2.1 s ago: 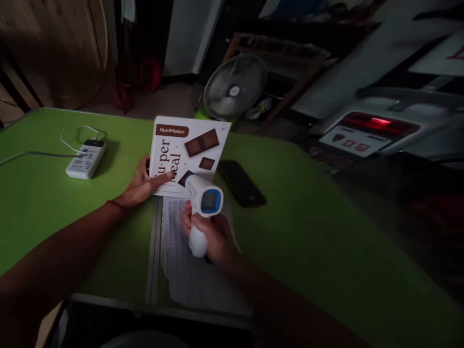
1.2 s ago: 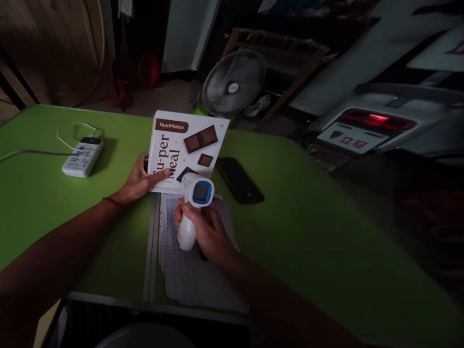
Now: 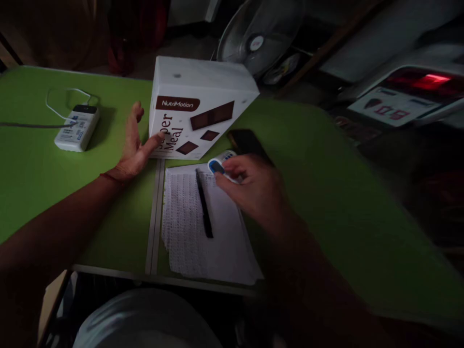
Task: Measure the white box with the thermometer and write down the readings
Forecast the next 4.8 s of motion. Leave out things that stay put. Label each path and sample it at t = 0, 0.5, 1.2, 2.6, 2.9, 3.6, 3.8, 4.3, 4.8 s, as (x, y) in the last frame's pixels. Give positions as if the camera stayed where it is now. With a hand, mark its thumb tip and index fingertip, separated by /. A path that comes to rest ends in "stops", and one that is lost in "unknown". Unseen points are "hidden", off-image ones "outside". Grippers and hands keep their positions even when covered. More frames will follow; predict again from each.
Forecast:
black pen: (204, 203) (204, 203) (208, 192) (268, 189) (258, 186) (238, 180) (234, 179) (229, 181) (229, 179)
right hand: (211, 176)/(217, 171) (206, 181)/(194, 178) (204, 183)/(190, 180) (226, 161)/(204, 182) unknown

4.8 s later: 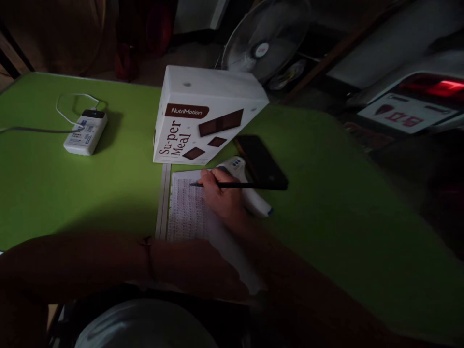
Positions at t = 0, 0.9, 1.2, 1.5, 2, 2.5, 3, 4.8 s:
black pen: (238, 186) (260, 185) (248, 187) stops
left hand: (231, 296)/(220, 292) (223, 288)/(223, 291) (226, 290)/(224, 293) (223, 285)/(223, 291) stops

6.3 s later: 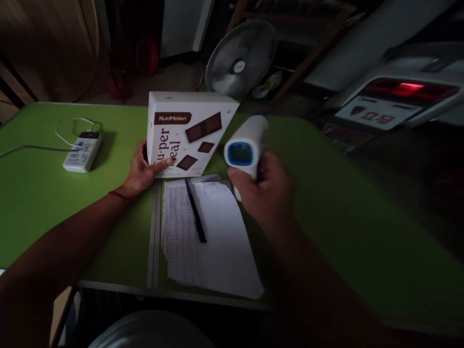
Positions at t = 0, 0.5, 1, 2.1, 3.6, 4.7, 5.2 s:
white NutriMotion Super Meal box: (187, 134) (196, 147) (197, 147) (199, 146) (186, 132) stops
white and blue infrared thermometer: (245, 153) (227, 172) hidden (219, 173) (216, 174) (221, 178) (221, 178)
black pen: (196, 211) (196, 211) (196, 211) (196, 211) (196, 211) (230, 189) (224, 192)
left hand: (174, 161)/(157, 144) (178, 168)/(164, 152) (180, 171)/(167, 153) (181, 172)/(167, 154) (168, 160)/(144, 138) (176, 189)/(181, 184) (175, 188)/(178, 184)
right hand: (230, 171)/(238, 163) (212, 183)/(204, 176) unknown

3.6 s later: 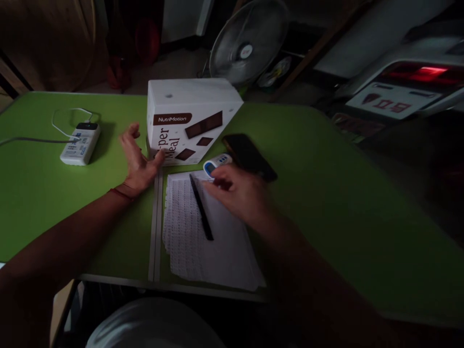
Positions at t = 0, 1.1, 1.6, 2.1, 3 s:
black pen: (201, 207) (236, 181) (230, 184) (231, 183) (234, 184)
left hand: (169, 151)/(143, 128) (177, 182)/(182, 176) (176, 180)/(180, 177) (179, 183)/(180, 175) (180, 184)/(180, 175)
right hand: (200, 183)/(210, 181) (203, 183)/(202, 181) (198, 183)/(197, 185) (200, 183)/(199, 186) (204, 183)/(203, 187)

